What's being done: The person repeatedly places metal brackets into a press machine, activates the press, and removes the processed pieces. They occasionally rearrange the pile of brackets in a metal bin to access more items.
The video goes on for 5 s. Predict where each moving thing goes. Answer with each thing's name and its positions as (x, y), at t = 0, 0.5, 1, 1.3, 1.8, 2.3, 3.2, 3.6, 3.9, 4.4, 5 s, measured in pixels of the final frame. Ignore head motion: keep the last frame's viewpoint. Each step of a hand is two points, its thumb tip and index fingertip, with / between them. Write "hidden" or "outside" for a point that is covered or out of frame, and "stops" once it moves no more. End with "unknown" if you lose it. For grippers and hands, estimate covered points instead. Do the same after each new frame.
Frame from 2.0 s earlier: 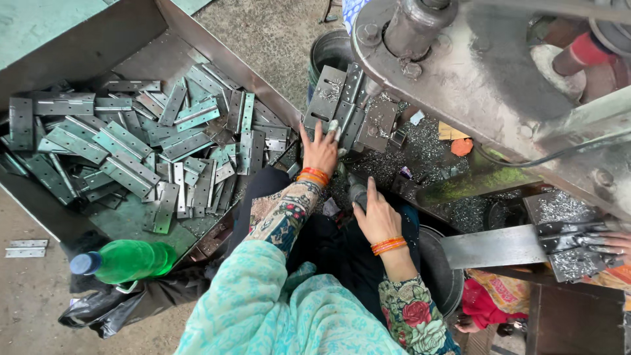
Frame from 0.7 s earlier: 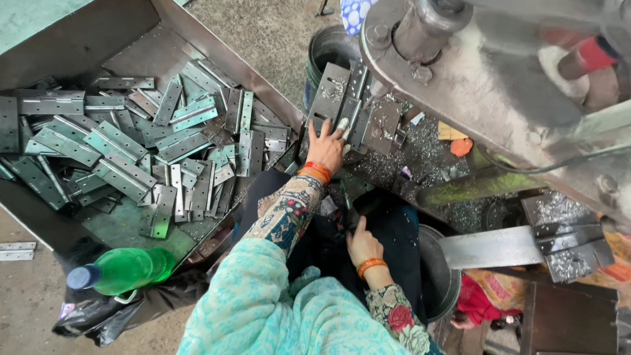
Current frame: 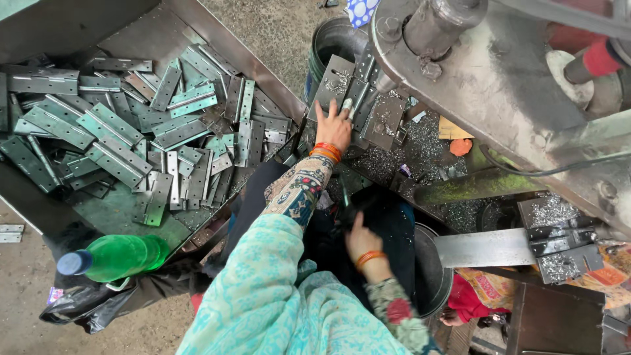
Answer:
dark press lever handle: (348, 217) (354, 195) (354, 192) (345, 214) (355, 189) (340, 212) (360, 206) (360, 210) (360, 210) (360, 210) (351, 210)
steel hinge bracket: (361, 93) (355, 92) (357, 89) (359, 93) (357, 86) (361, 79) (357, 131) (374, 140) (355, 138) (351, 121) (352, 114)
left hand: (349, 126)/(347, 118) (347, 118)/(347, 112) (345, 123)/(345, 116) (346, 123)/(347, 116) (349, 117)/(346, 110) (350, 108)/(349, 98) (344, 154)/(344, 146) (347, 134)/(344, 125) (326, 134)/(325, 114) (339, 149)/(337, 141) (337, 141)/(336, 136)
right hand: (348, 224)/(365, 207) (351, 209)/(366, 193) (351, 206)/(367, 190) (343, 224)/(361, 204) (352, 207)/(367, 188) (339, 226)/(356, 203) (355, 214)/(368, 194) (387, 156)/(399, 138) (372, 159)/(375, 146) (348, 214)/(354, 186) (347, 222)/(357, 195)

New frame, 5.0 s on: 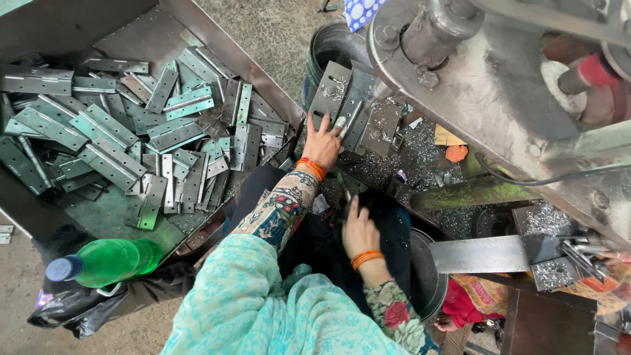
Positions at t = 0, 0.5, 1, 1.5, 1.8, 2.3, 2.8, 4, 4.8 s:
dark press lever handle: (349, 212) (349, 202) (350, 188) (346, 194) (331, 211) (338, 205) (348, 189) stops
steel hinge bracket: (351, 118) (352, 111) (354, 107) (358, 102) (356, 96) (364, 80) hidden hidden hidden
steel hinge bracket: (176, 136) (176, 136) (176, 136) (176, 136) (176, 136) (176, 136) (176, 136) (187, 127) (180, 139)
left hand: (336, 144)/(335, 139) (340, 138)/(339, 130) (342, 134)/(341, 128) (347, 129)/(346, 123) (348, 125)/(347, 120) (352, 112)/(350, 104) (279, 143)/(272, 128) (177, 121)/(153, 123) (185, 148)/(173, 140)
right hand: (344, 224)/(355, 197) (342, 217)/(358, 194) (340, 204)/(358, 195) (339, 209)/(355, 197) (323, 219)/(340, 201) (332, 210)/(347, 193) (343, 204)/(355, 192) stops

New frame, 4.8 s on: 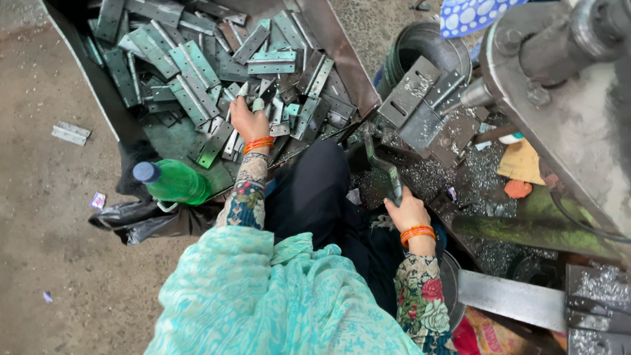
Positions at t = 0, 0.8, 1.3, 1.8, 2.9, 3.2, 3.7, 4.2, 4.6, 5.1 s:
dark press lever handle: (395, 187) (395, 189) (395, 191) (379, 204) (390, 185) (381, 199) (379, 201) (392, 182) (398, 181) (402, 207)
steel hinge bracket: (258, 99) (423, 126) (419, 117) (424, 109) (426, 102) (433, 96) (439, 90) (424, 104) (418, 122) (432, 139)
left hand: (256, 110)/(249, 100) (401, 159)/(409, 149) (395, 158)/(397, 148) (397, 148)/(399, 140) (410, 121)/(411, 116) (415, 122)/(414, 114) (418, 114)/(417, 105) (405, 133)/(400, 125) (396, 145)/(395, 137) (420, 123)/(421, 115)
right hand: (385, 200)/(402, 188) (385, 199)/(401, 190) (385, 200)/(402, 188) (368, 210)/(387, 197) (381, 196)/(396, 189) (369, 208)/(387, 195) (370, 205)/(388, 193) (383, 191)/(397, 187) (389, 187)/(402, 181) (450, 153)/(457, 149)

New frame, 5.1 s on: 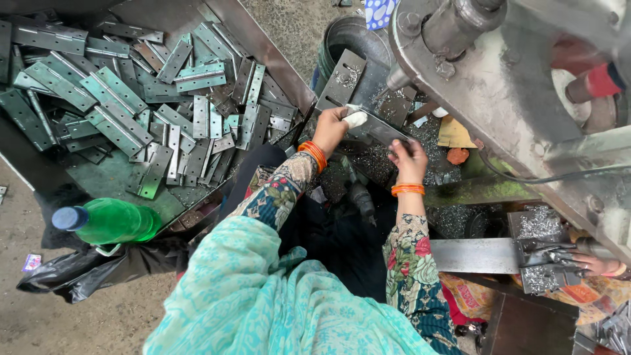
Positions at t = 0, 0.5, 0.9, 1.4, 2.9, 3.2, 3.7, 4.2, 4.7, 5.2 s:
dark press lever handle: (362, 200) (362, 200) (349, 200) (355, 182) (345, 187) (353, 181) (352, 182) (351, 188) (346, 179) (345, 178)
steel hinge bracket: (376, 131) (361, 122) (365, 115) (366, 110) (375, 78) (376, 80) (380, 75) hidden hidden hidden
left hand: (362, 118)/(362, 109) (349, 147)/(346, 131) (345, 137)/(348, 129) (348, 133)/(349, 129) (363, 111)/(360, 107) (363, 106)/(362, 100) (366, 103)/(365, 95) (334, 107)/(333, 90) (219, 124)/(200, 115) (210, 123)/(184, 114)
right hand: (397, 141)/(402, 136) (357, 155)/(361, 139) (341, 205)/(358, 186) (346, 195)/(362, 183) (337, 194)/(352, 179) (345, 188)/(358, 177) (344, 193)/(357, 180) (344, 195)/(358, 180) (340, 191)/(354, 177) (336, 191)/(352, 179)

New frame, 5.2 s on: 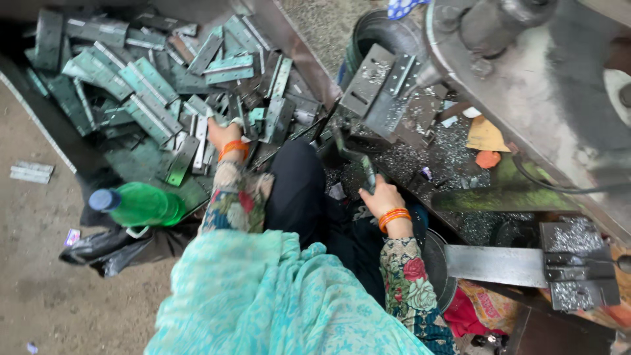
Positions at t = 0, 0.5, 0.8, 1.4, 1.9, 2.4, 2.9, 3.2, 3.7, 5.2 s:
dark press lever handle: (371, 177) (367, 179) (369, 179) (361, 194) (361, 189) (373, 171) (363, 185) (368, 177) (368, 179) (378, 195)
steel hinge bracket: (237, 120) (369, 114) (383, 111) (389, 95) (390, 87) (392, 82) (396, 77) (397, 67) (398, 70) (386, 109)
left hand: (236, 119)/(211, 109) (357, 118)/(344, 88) (366, 147)/(365, 131) (368, 129)/(369, 119) (376, 113)/(373, 108) (374, 110)/(375, 105) (386, 104)/(383, 96) (382, 97)/(379, 93) (380, 102)/(379, 97) (366, 138)/(366, 123)
right hand: (360, 190)/(376, 178) (357, 190)/(373, 175) (361, 191)/(378, 175) (349, 201)/(366, 185) (355, 192)/(369, 180) (363, 182)/(375, 172) (357, 190)/(371, 175) (360, 188)/(373, 175) (359, 188)/(372, 178) (376, 146)/(380, 130)

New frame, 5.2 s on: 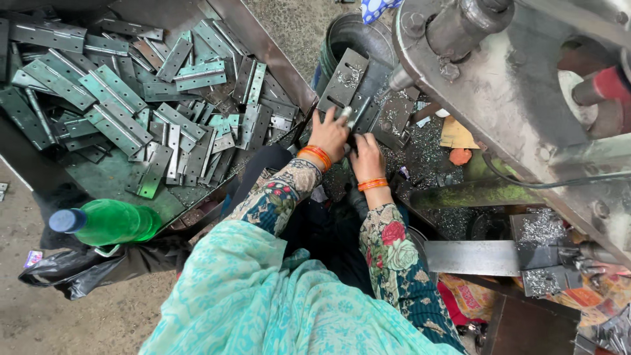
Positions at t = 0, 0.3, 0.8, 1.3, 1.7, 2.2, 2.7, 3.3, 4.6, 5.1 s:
dark press lever handle: (357, 200) (351, 185) (352, 183) (351, 181) (346, 198) (349, 187) (347, 191) (345, 201) (337, 201) (339, 195)
steel hinge bracket: (361, 115) (358, 112) (357, 109) (359, 113) (362, 108) (364, 109) (363, 103) (363, 103) (367, 91) (371, 82)
left hand: (344, 144)/(343, 128) (342, 136)/(343, 127) (337, 133)/(340, 128) (348, 134)/(348, 124) (348, 134)/(348, 126) (349, 131)/(349, 122) (348, 131)/(348, 121) (350, 134)/(348, 125) (354, 123)/(351, 116) (360, 105)/(357, 99)
right hand: (354, 151)/(357, 135) (345, 193)/(361, 171) (346, 201)/(360, 184) (345, 193)/(359, 178) (338, 205)/(356, 186) (341, 198)/(356, 188) (339, 205)/(356, 189) (339, 206)/(355, 190) (331, 210)/(348, 190) (332, 202)/(349, 185)

